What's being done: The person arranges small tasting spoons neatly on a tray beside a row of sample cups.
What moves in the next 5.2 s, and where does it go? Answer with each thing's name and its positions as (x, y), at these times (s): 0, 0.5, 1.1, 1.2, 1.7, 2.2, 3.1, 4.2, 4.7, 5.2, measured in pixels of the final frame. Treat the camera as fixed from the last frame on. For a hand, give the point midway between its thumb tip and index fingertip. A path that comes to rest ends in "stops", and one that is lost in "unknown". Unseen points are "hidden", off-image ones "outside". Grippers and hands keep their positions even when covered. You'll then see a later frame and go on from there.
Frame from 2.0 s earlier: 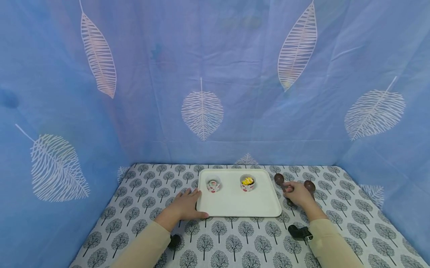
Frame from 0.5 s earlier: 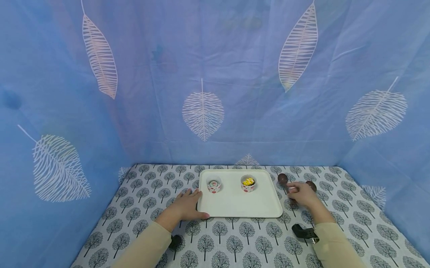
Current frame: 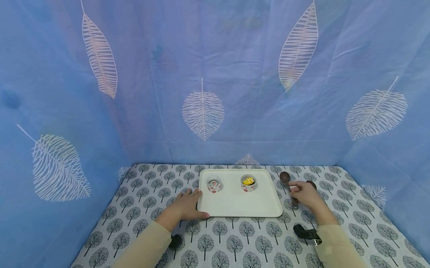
brown wooden spoon: (290, 188) (290, 186) (289, 181) (289, 180) (288, 178) (282, 177) (270, 177) (251, 178) (243, 181) (239, 185)
right hand: (294, 189) (295, 187) (294, 182) (294, 181) (293, 179) (288, 178) (276, 178) (256, 180) (248, 183) (244, 186)

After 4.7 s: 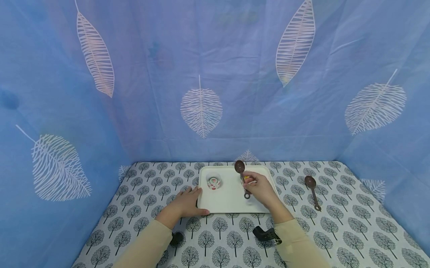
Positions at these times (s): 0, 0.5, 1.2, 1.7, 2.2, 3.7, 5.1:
brown wooden spoon: (243, 178) (239, 182) (234, 186) (233, 189) stops
right hand: (247, 179) (244, 182) (239, 186) stops

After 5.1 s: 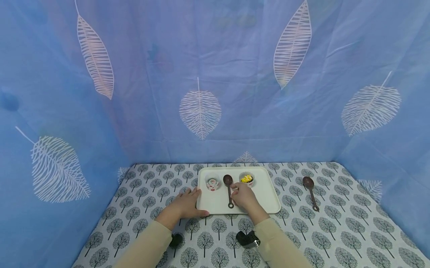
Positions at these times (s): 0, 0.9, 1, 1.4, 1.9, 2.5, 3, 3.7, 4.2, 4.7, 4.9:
right hand: (237, 190) (239, 189) (240, 188) (246, 187) (254, 185) (262, 182) (273, 180) (288, 176) (301, 177) (307, 180) (309, 181)

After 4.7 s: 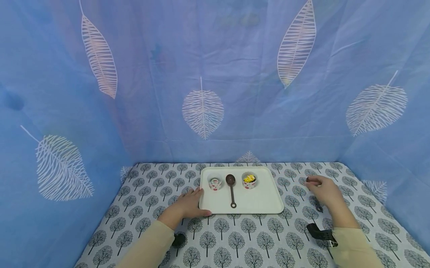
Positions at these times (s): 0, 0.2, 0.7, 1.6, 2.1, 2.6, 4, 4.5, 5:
right hand: (311, 180) (313, 181) (318, 185) (320, 189) (320, 191) (320, 192) (319, 194) (320, 193) (320, 191)

